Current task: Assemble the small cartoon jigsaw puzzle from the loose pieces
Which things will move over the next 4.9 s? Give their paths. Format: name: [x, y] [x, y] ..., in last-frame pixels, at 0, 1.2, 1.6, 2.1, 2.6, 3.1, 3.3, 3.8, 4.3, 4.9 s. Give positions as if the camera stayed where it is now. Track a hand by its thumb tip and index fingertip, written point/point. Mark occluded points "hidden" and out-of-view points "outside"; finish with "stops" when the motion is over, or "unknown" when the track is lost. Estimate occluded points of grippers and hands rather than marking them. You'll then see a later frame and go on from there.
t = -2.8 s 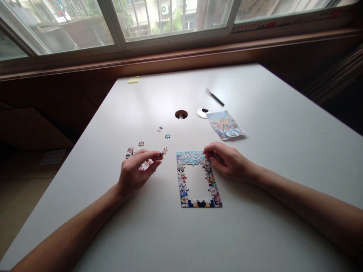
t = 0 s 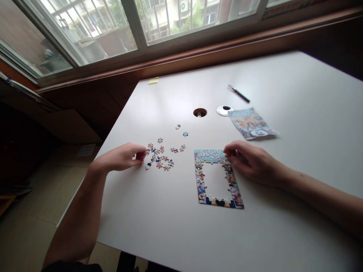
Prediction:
yellowish puzzle piece: [146, 154] [214, 168] [212, 166] [210, 171] [209, 173] [211, 174] [214, 165] [205, 164] stops
left hand: [143, 160]/[144, 162] [211, 171]/[212, 162] [203, 169]/[205, 167] [208, 173]/[205, 168] [205, 173]/[206, 171] [204, 170]/[205, 169] [199, 167]/[203, 168] [196, 167]/[203, 169] stops
right hand: [233, 159]/[227, 155] [220, 170]/[218, 172] [220, 166]/[220, 168] [216, 174]/[218, 175] [217, 175]/[214, 172] [218, 175]/[216, 173] [219, 168]/[219, 165] [211, 165]/[211, 163] [211, 165]/[211, 163] [215, 165]/[207, 167]

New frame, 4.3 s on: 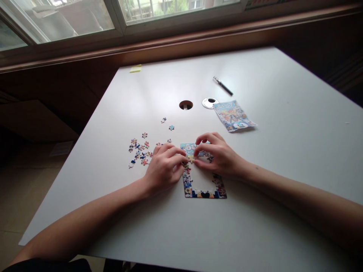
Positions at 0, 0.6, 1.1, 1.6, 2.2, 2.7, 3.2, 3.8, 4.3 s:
left hand: [182, 162]/[189, 163] [182, 162]/[189, 163] [182, 161]/[189, 163] [182, 161]/[189, 163] [185, 169]/[189, 170] [143, 148]/[134, 160] [123, 140]/[120, 141] [137, 147]/[140, 145] [145, 154]/[149, 147]
right hand: [196, 159]/[196, 157] [201, 158]/[193, 161] [210, 155]/[194, 159] [209, 156]/[192, 159] [221, 145]/[216, 149] [228, 147]/[225, 149] stops

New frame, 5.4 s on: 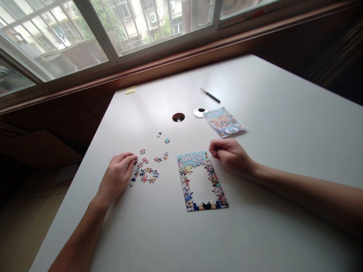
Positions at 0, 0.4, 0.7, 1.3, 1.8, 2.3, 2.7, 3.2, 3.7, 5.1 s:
orange patterned puzzle piece: [143, 178] [143, 178] [143, 178] [143, 178] [143, 178] [143, 178] [143, 178] [143, 178] [144, 177] [144, 170]
left hand: [136, 163]/[138, 158] [137, 163]/[139, 160] [137, 163]/[140, 159] [135, 162]/[140, 160] [134, 163]/[139, 163] [134, 161]/[138, 156] [134, 161]/[137, 159] [137, 163]/[139, 161] [144, 171]/[146, 170] [143, 174]/[144, 174]

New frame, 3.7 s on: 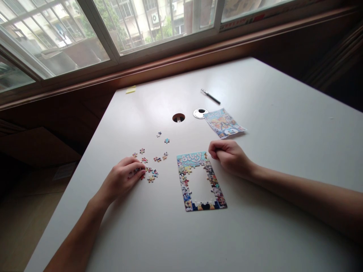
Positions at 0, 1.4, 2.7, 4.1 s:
orange patterned puzzle piece: [143, 176] [144, 169] [144, 170] [143, 163]
left hand: [143, 171]/[145, 169] [142, 173]/[143, 174] [143, 174]/[146, 173] [140, 168]/[144, 160]

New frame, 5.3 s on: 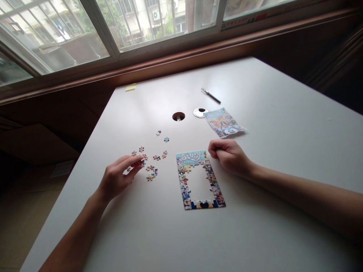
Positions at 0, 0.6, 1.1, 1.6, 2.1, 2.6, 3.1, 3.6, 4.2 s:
left hand: [140, 167]/[144, 159] [142, 170]/[140, 166] [141, 167]/[143, 162] [140, 167]/[144, 162] [142, 169]/[145, 163] [141, 170]/[147, 160] [142, 170]/[145, 163] stops

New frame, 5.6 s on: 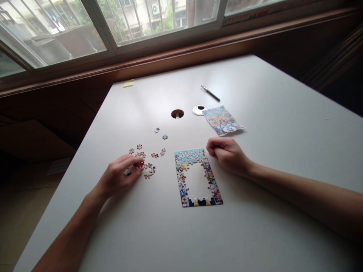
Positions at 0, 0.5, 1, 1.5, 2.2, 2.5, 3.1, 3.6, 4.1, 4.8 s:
left hand: [141, 169]/[145, 162] [140, 169]/[145, 162] [141, 169]/[145, 162] [141, 168]/[145, 162] [142, 169]/[145, 162] [142, 169]/[143, 164] [144, 169]/[140, 165] [137, 170]/[144, 164] [145, 174]/[142, 172] [123, 154]/[129, 150]

